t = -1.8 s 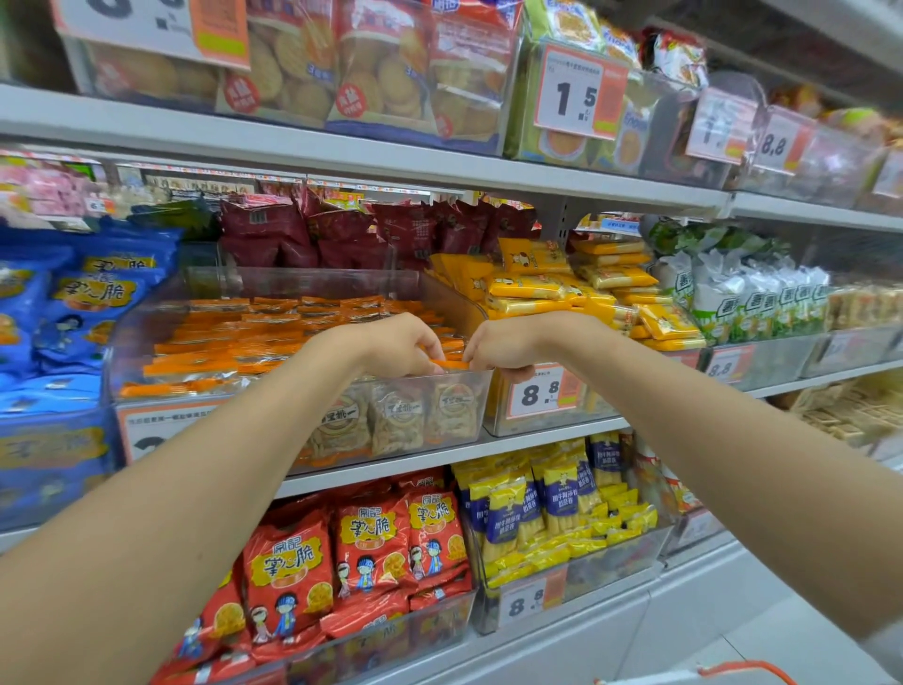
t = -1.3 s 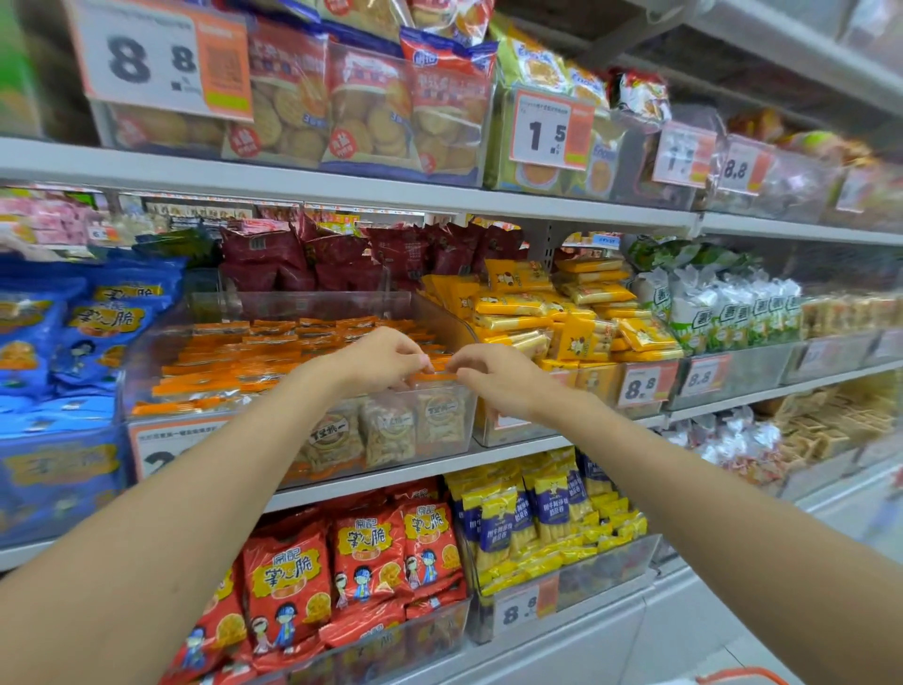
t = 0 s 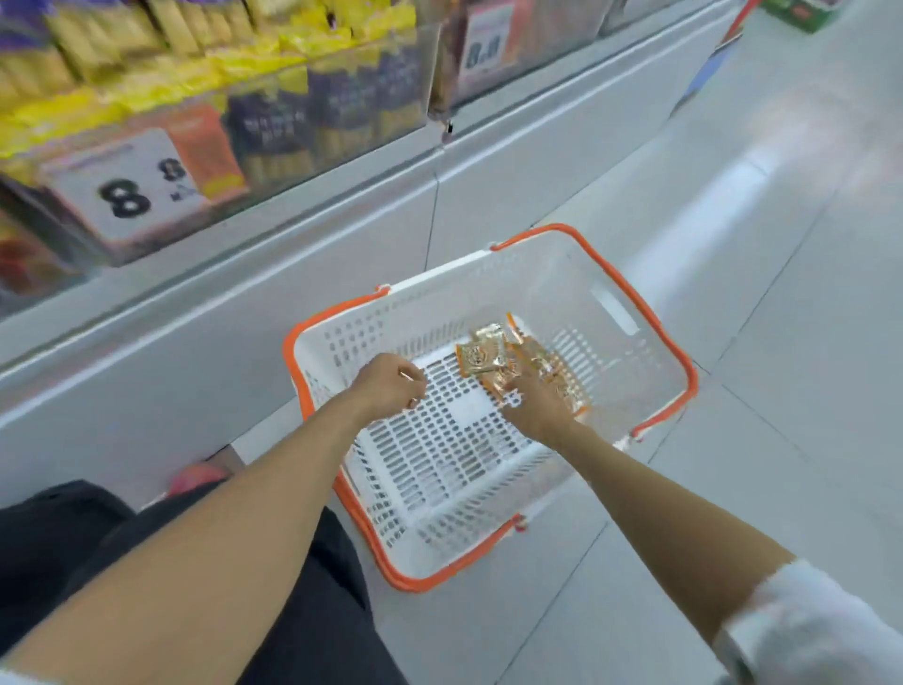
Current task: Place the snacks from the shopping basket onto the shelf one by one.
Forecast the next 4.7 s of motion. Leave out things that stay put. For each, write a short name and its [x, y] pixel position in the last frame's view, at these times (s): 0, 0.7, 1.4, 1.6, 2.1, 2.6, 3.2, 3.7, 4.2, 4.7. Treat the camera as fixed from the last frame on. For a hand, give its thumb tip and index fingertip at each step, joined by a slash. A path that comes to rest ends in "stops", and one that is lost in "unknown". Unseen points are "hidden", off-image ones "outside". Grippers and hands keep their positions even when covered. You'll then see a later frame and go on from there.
small gold snack packet with orange ends: [501, 376] [454, 390] [395, 306] [392, 260] outside hidden hidden hidden hidden hidden
left hand: [422, 390]/[421, 395] [390, 365]/[396, 362] [389, 304]/[381, 290] [375, 240]/[360, 219] outside unknown
right hand: [505, 410]/[507, 392] [457, 399]/[466, 388] [390, 309]/[412, 283] [411, 238]/[419, 275] [370, 97]/[384, 86] unknown

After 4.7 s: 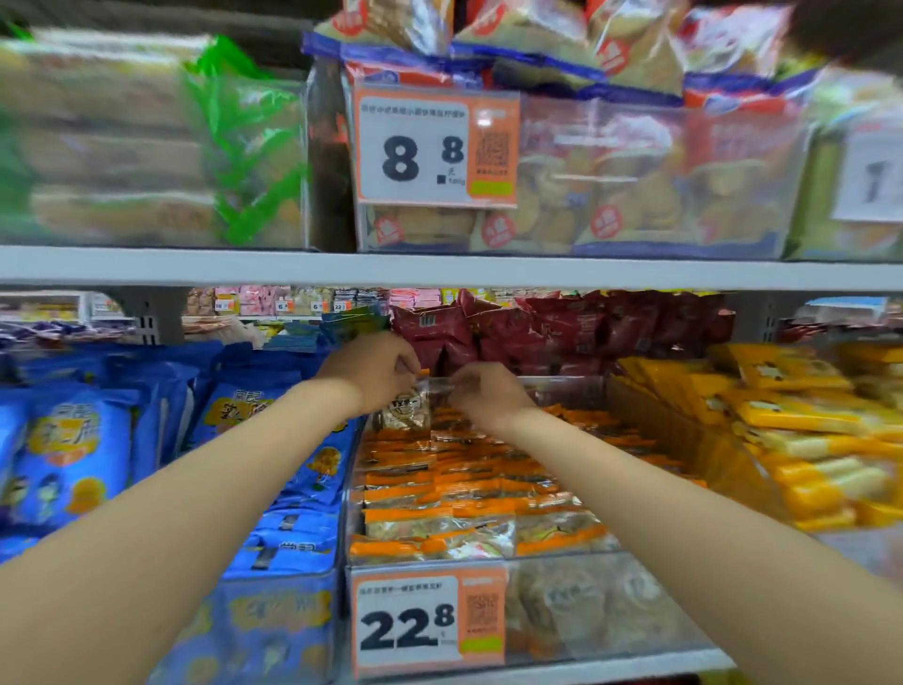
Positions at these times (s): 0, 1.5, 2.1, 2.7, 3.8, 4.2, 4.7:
small gold snack packet with orange ends: outside outside outside outside [604, 429] [433, 380] [403, 399]
left hand: [415, 374]/[420, 375] outside outside outside [584, 449]/[565, 433] [412, 348]/[406, 344] [379, 368]/[394, 362]
right hand: [451, 395]/[447, 389] outside outside outside [632, 506]/[619, 470] [439, 410]/[439, 394] [414, 416]/[419, 421]

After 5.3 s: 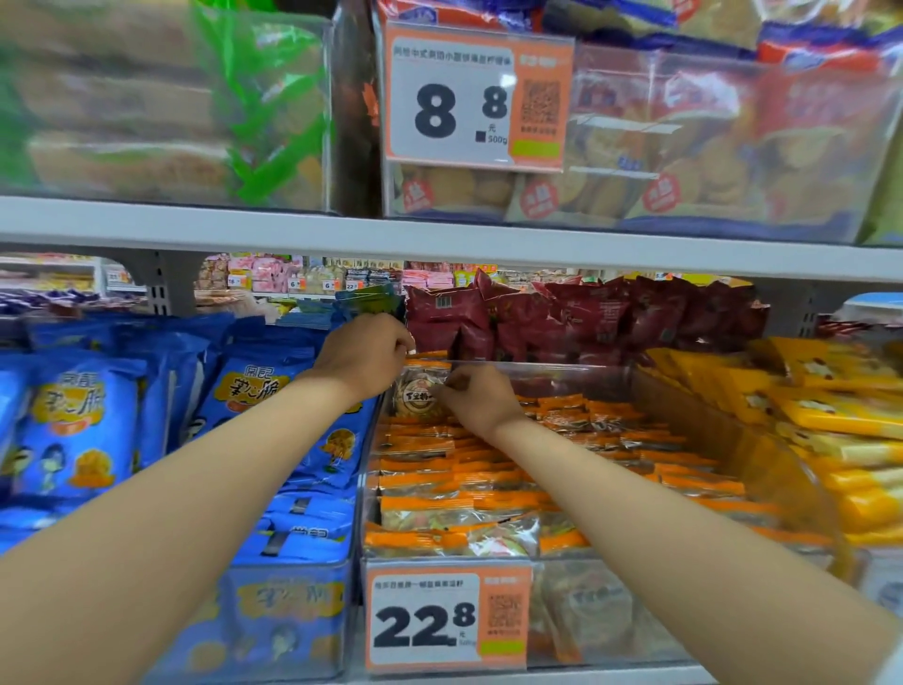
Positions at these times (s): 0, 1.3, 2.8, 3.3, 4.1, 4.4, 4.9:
small gold snack packet with orange ends: outside outside outside outside outside outside [466, 371]
left hand: [402, 338]/[415, 342] outside outside outside outside [865, 586]/[808, 531] [428, 356]/[441, 353]
right hand: [433, 384]/[443, 394] outside outside outside outside outside [470, 400]/[471, 398]

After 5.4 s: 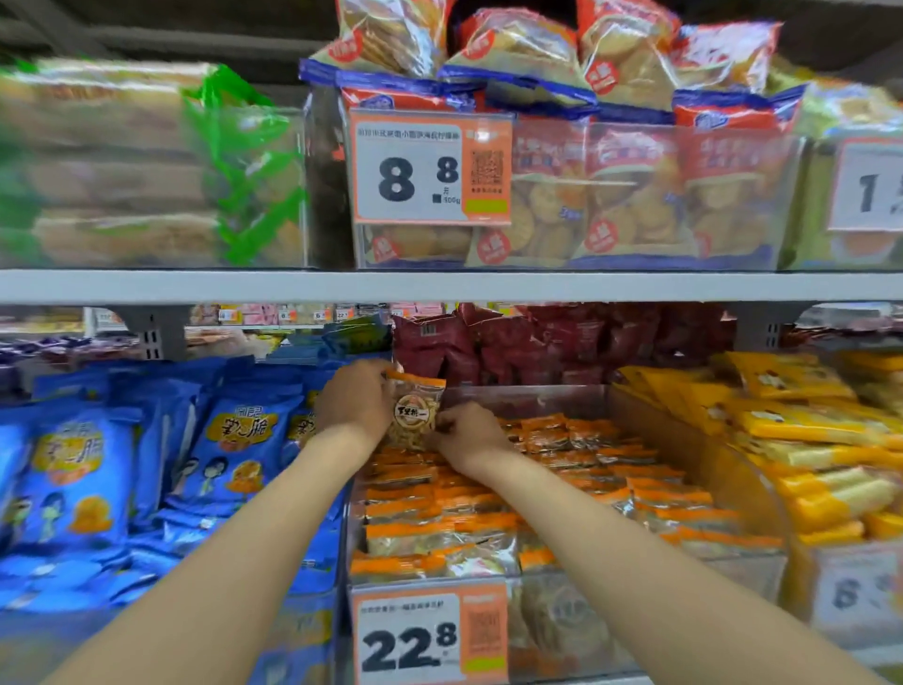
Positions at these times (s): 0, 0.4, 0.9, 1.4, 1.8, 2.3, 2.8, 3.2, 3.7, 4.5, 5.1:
left hand: [388, 378]/[391, 359] [378, 387]/[384, 388] [365, 394]/[371, 391] [414, 386]/[408, 392] [633, 496]/[621, 508] outside outside outside outside outside outside
right hand: [426, 435]/[429, 441] [427, 442]/[436, 450] [420, 445]/[427, 452] [469, 414]/[458, 417] [671, 504]/[663, 499] outside outside outside outside outside outside

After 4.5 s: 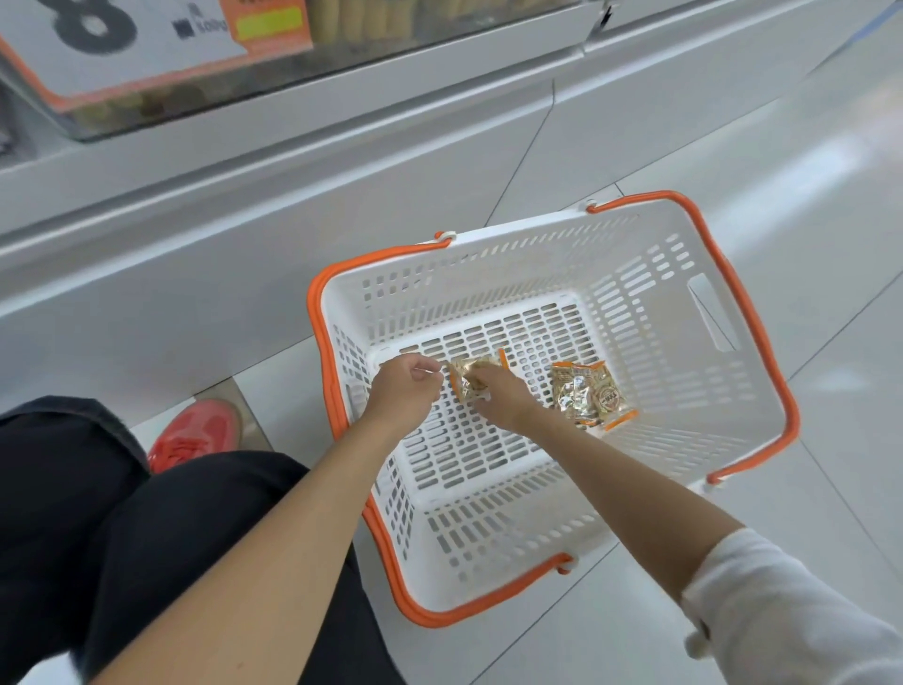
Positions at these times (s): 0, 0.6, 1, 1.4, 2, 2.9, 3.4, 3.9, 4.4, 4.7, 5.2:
small gold snack packet with orange ends: [476, 376] [469, 384] [475, 288] outside hidden hidden hidden hidden hidden hidden hidden
left hand: [435, 373]/[441, 369] [443, 379]/[441, 366] [470, 317]/[461, 292] outside unknown
right hand: [475, 403]/[470, 375] [483, 376]/[484, 356] [492, 262]/[482, 246] outside unknown

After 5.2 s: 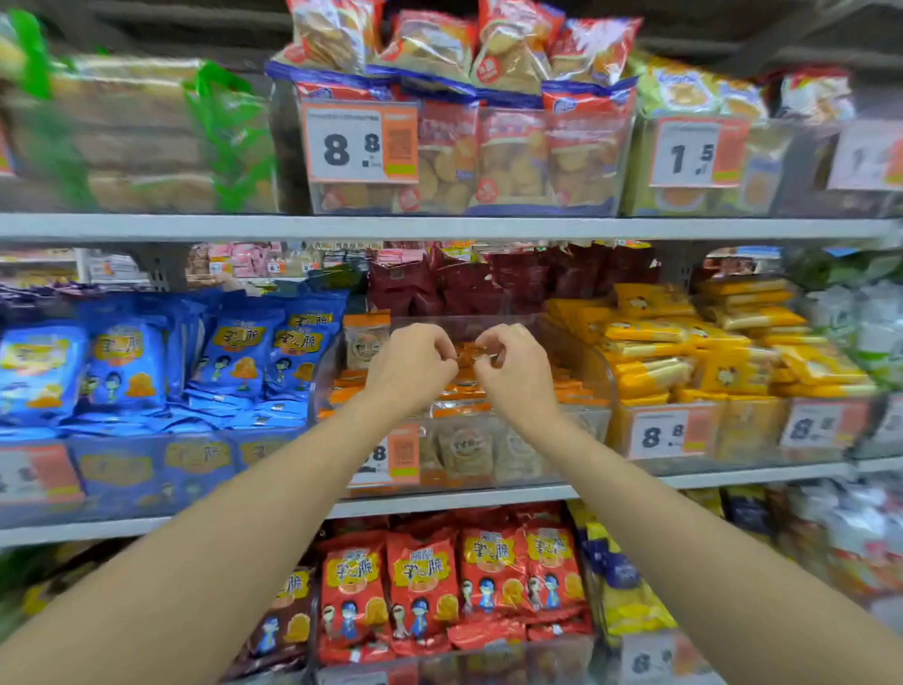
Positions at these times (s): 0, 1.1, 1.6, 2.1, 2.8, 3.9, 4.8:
small gold snack packet with orange ends: outside outside outside outside outside [745, 610] [351, 321]
left hand: [449, 365]/[458, 367] outside outside outside outside [679, 562]/[665, 553] [348, 314]/[346, 312]
right hand: [486, 363]/[476, 349] outside outside outside outside [704, 567]/[685, 543] [374, 338]/[379, 329]

